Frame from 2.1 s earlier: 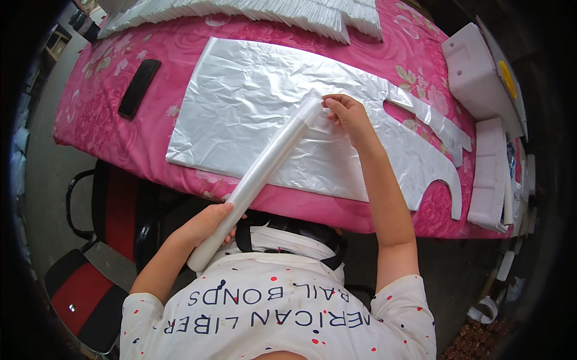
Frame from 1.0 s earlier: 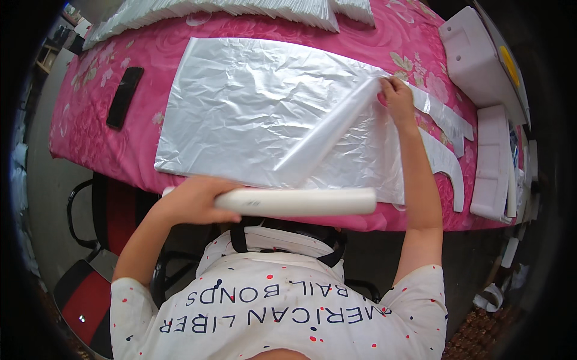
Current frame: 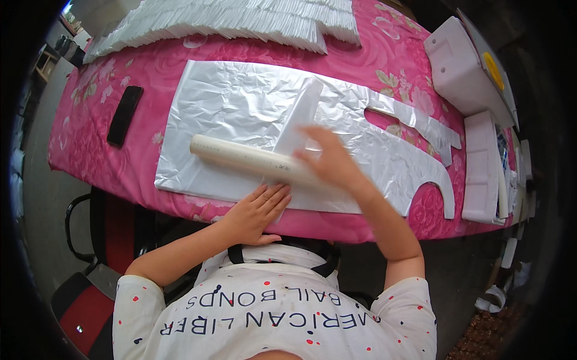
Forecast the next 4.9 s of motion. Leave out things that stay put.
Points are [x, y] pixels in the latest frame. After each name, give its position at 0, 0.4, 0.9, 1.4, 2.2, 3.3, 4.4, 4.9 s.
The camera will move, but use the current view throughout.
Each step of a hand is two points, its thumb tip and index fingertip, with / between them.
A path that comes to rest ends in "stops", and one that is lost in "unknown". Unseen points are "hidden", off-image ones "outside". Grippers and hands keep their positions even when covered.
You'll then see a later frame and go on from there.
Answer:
white plastic pipe: [281, 167] [362, 138] [302, 187] [306, 100] stops
translucent white plastic apron: [292, 144] [290, 153] [291, 158] [291, 162] [288, 174] [294, 144] [291, 163] [292, 164]
left hand: [282, 238]/[287, 197] [282, 241]/[292, 201] [282, 229]/[299, 211] [282, 230]/[301, 213] [266, 220]/[284, 203] [291, 188]/[290, 152] [276, 213]/[290, 187] [275, 202]/[284, 192]
right hand: [297, 153]/[300, 127] [367, 156]/[373, 134] [322, 194]/[310, 177] [320, 109]/[309, 88] [300, 194]/[286, 180] [299, 163]/[306, 158] [309, 184]/[295, 171] [313, 192]/[295, 178]

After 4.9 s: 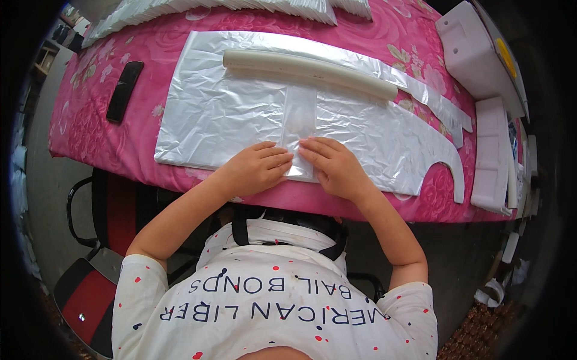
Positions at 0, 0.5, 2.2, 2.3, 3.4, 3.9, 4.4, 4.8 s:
translucent white plastic apron: [299, 135] [298, 141] [301, 128] [302, 127] [339, 98] [379, 51] stops
left hand: [281, 174]/[291, 164] [285, 185]/[295, 154] [316, 155]/[298, 101] [316, 156]/[297, 101] [275, 216]/[288, 194] [273, 224]/[286, 199] [289, 211]/[306, 182] [301, 210]/[316, 182]
right hand: [321, 165]/[303, 150] [315, 158]/[300, 149] [315, 142]/[328, 141] [318, 145]/[330, 143] [363, 102]/[361, 99] [374, 58]/[377, 57] [363, 107]/[367, 80] [349, 92]/[353, 66]

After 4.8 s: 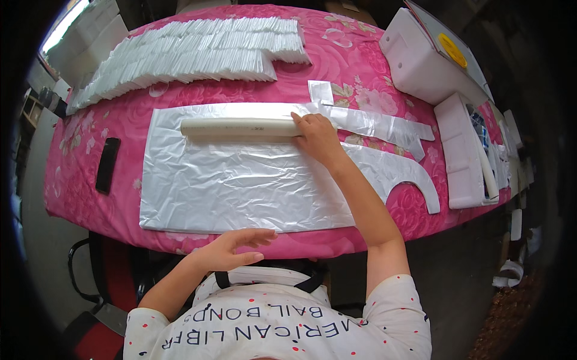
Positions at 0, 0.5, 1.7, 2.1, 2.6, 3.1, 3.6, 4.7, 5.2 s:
white plastic pipe: [259, 128] [270, 188] [310, 190] [314, 193] [307, 193] stops
translucent white plastic apron: [257, 168] [257, 168] [272, 167] [277, 170] [262, 172] [247, 173] [252, 168] [251, 167] [246, 168]
left hand: [261, 258]/[272, 232] [279, 222]/[276, 185] [314, 227]/[320, 203] [326, 224]/[335, 192] [224, 184]/[228, 186] [167, 173]/[168, 161] [295, 200]/[296, 171] stops
right hand: [295, 142]/[292, 117] [294, 227]/[296, 202] [427, 191]/[430, 186] [406, 186]/[410, 186] [302, 241]/[311, 228] [300, 254]/[314, 256] [305, 254]/[316, 255] [433, 101]/[427, 93] [317, 124]/[308, 129]

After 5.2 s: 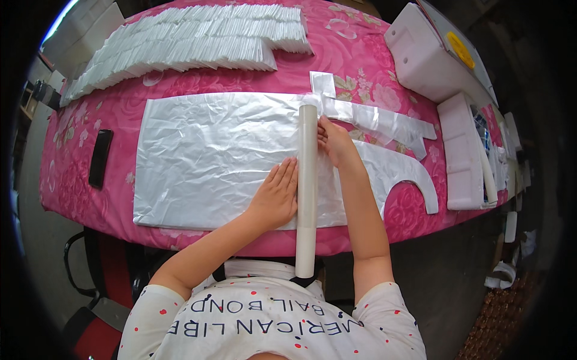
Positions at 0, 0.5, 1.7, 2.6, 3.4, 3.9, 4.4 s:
white plastic pipe: [307, 191] [307, 191] [307, 191] [305, 191] [263, 188] [221, 182] [155, 181]
translucent white plastic apron: [245, 160] [247, 159] [225, 152] [232, 162] [205, 164] [198, 168] [164, 168]
left hand: [293, 195]/[296, 165] [295, 196]/[298, 166] [297, 195]/[297, 164] [229, 185]/[222, 158] [155, 219]/[149, 199] [151, 233]/[142, 212] [170, 245]/[146, 224]
right hand: [321, 117]/[311, 122] [403, 95]/[398, 89] [220, 210]/[211, 178] [295, 224]/[295, 193] [239, 240]/[223, 211] [239, 190]/[223, 163] [132, 170]/[125, 151]

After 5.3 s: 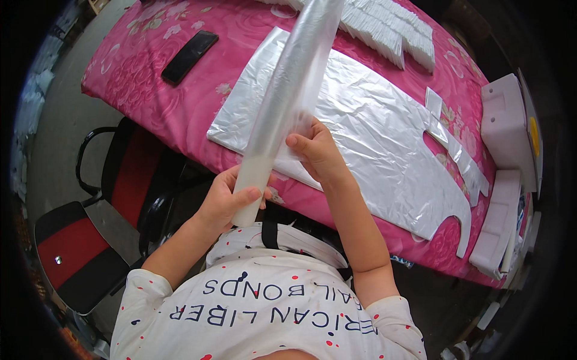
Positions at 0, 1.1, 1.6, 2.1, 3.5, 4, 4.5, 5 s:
white plastic pipe: [278, 106] [293, 174] [282, 191] [280, 194] [345, 153] [343, 157] [433, 171] [358, 165]
translucent white plastic apron: [290, 90] [312, 160] [309, 175] [306, 178] [363, 144] [362, 146] [358, 159] [356, 151]
left hand: [260, 192]/[271, 175] [266, 200]/[267, 207] [257, 219]/[256, 219] [256, 219]/[257, 218] [323, 218]/[342, 181] [323, 232]/[341, 191] [318, 231]/[345, 193] [322, 218]/[346, 205]
right hand: [288, 136]/[283, 119] [306, 204]/[304, 192] [374, 136]/[368, 137] [356, 140]/[356, 146] [400, 116]/[398, 119] [363, 165]/[373, 139] [426, 192]/[439, 175] [377, 183]/[376, 161]

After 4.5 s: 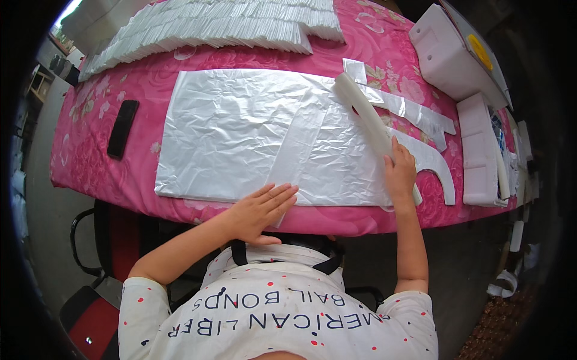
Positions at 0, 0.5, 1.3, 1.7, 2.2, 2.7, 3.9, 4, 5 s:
white plastic pipe: [380, 137] [293, 166] [297, 101] stops
translucent white plastic apron: [291, 160] [290, 152] [291, 175] [291, 178] [293, 141] [295, 141] [289, 166] [290, 165] [294, 157]
left hand: [282, 240]/[293, 196] [285, 226]/[302, 207] [273, 233]/[288, 222] [274, 206]/[288, 181] [281, 168]/[276, 141] [298, 186]/[293, 151] [272, 191]/[284, 170] [274, 187]/[282, 166] [309, 180]/[290, 132]
right hand: [382, 160]/[388, 138] [321, 174]/[308, 155] [309, 184]/[287, 170] [303, 190]/[292, 180] [302, 158]/[304, 167] [304, 162]/[311, 147] [305, 180]/[299, 171] [304, 176]/[300, 170] [299, 160]/[306, 166]

